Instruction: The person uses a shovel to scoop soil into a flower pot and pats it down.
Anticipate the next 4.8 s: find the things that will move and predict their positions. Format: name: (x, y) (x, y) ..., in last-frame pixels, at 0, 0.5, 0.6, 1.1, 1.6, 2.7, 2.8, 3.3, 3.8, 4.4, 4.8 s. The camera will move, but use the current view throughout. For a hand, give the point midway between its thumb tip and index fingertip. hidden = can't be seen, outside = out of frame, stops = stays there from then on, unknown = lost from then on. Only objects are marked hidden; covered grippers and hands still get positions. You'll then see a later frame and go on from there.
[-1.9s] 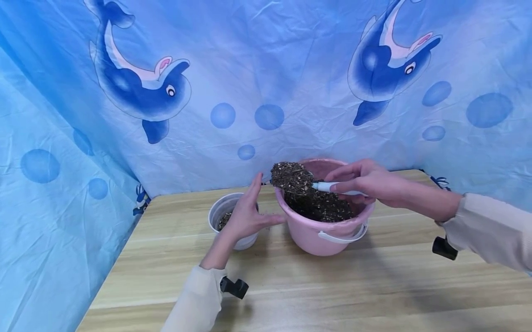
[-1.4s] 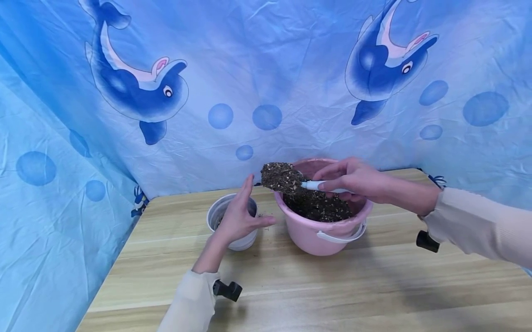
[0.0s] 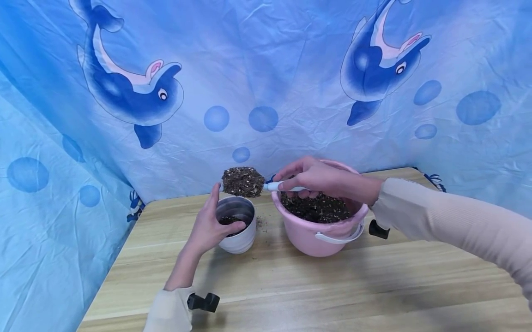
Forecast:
small light blue shovel: (263, 186) (257, 183) (255, 183) (252, 187) (247, 190) (248, 203) stops
right hand: (273, 186) (264, 183) (262, 183) (259, 186) (252, 187) (249, 200) stops

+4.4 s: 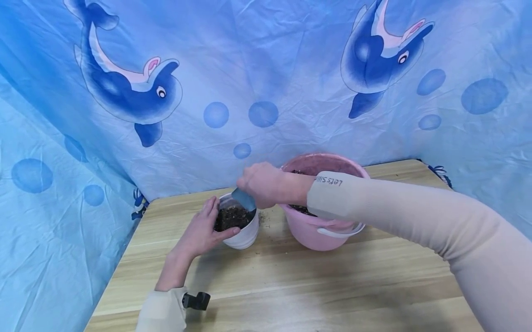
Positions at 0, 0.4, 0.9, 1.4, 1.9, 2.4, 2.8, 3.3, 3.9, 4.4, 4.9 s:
small light blue shovel: (245, 197) (245, 198) (250, 196) (253, 188) (270, 172) (304, 162) (327, 165) (340, 176) (344, 176) (340, 172) (335, 172)
left hand: (222, 215) (221, 212) (217, 209) (221, 205) (227, 203) (232, 199) (242, 195) (271, 190) (289, 191) stops
right hand: (247, 196) (248, 198) (254, 196) (262, 189) (278, 174) (312, 169) (334, 170) (347, 181) (350, 179) (345, 176) (341, 174)

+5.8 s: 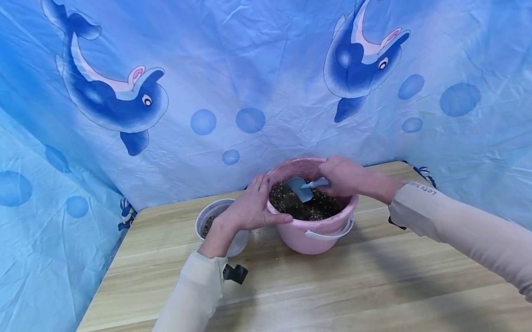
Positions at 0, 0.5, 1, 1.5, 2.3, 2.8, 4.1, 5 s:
small light blue shovel: (307, 186) (307, 194) (308, 199) (306, 200) (306, 195) (312, 193) (317, 185) (302, 181)
left hand: (276, 196) (276, 195) (276, 195) (275, 193) (275, 193) (275, 194) (276, 194) (255, 201)
right hand: (312, 187) (313, 195) (315, 197) (312, 198) (314, 190) (321, 189) (333, 185) (316, 181)

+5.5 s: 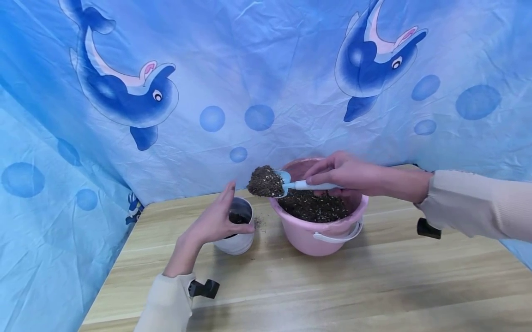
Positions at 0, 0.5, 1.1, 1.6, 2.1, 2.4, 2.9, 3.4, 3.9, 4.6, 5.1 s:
small light blue shovel: (289, 185) (262, 189) (252, 190) (250, 193) (244, 198) (243, 198) (249, 187) (255, 181) (272, 177) (317, 172) (329, 173)
left hand: (239, 204) (223, 211) (217, 217) stops
right hand: (302, 184) (271, 188) (256, 188) (252, 193) (248, 196) (249, 198) (257, 190) (262, 182) (281, 176) (328, 173) (339, 174)

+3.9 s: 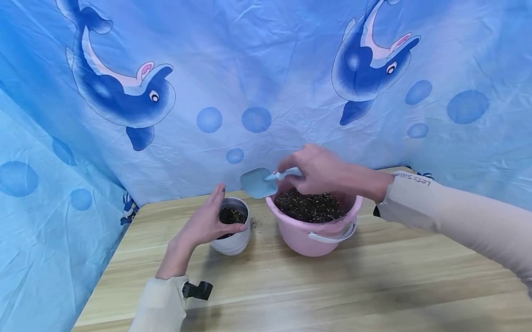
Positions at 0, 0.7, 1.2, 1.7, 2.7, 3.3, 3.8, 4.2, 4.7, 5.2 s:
small light blue shovel: (269, 179) (313, 175) (325, 176) (335, 177) (326, 175) (330, 180) (326, 186) (317, 197) (317, 205) (313, 203)
left hand: (229, 205) (256, 195) (270, 192) (282, 190) (284, 190) unknown
right hand: (278, 179) (324, 175) (335, 177) (346, 183) (331, 167) (333, 174) (331, 180) (321, 192) (320, 201) (318, 199)

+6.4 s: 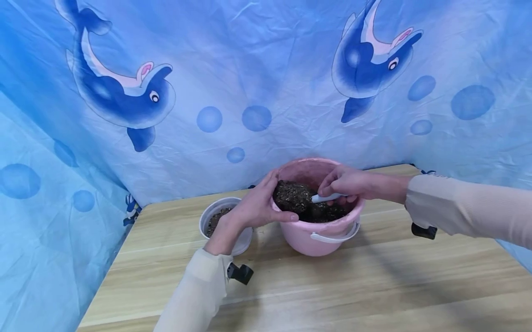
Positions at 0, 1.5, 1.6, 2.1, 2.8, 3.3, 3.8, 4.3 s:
small light blue shovel: (313, 198) (320, 186) (319, 185) (318, 177) (323, 169) (322, 160) (319, 160) (317, 161)
left hand: (285, 191) (286, 190) (284, 190) (281, 188) (268, 186) (261, 188) unknown
right hand: (316, 196) (326, 185) (326, 183) (324, 176) (329, 166) (329, 157) (327, 155) (325, 157)

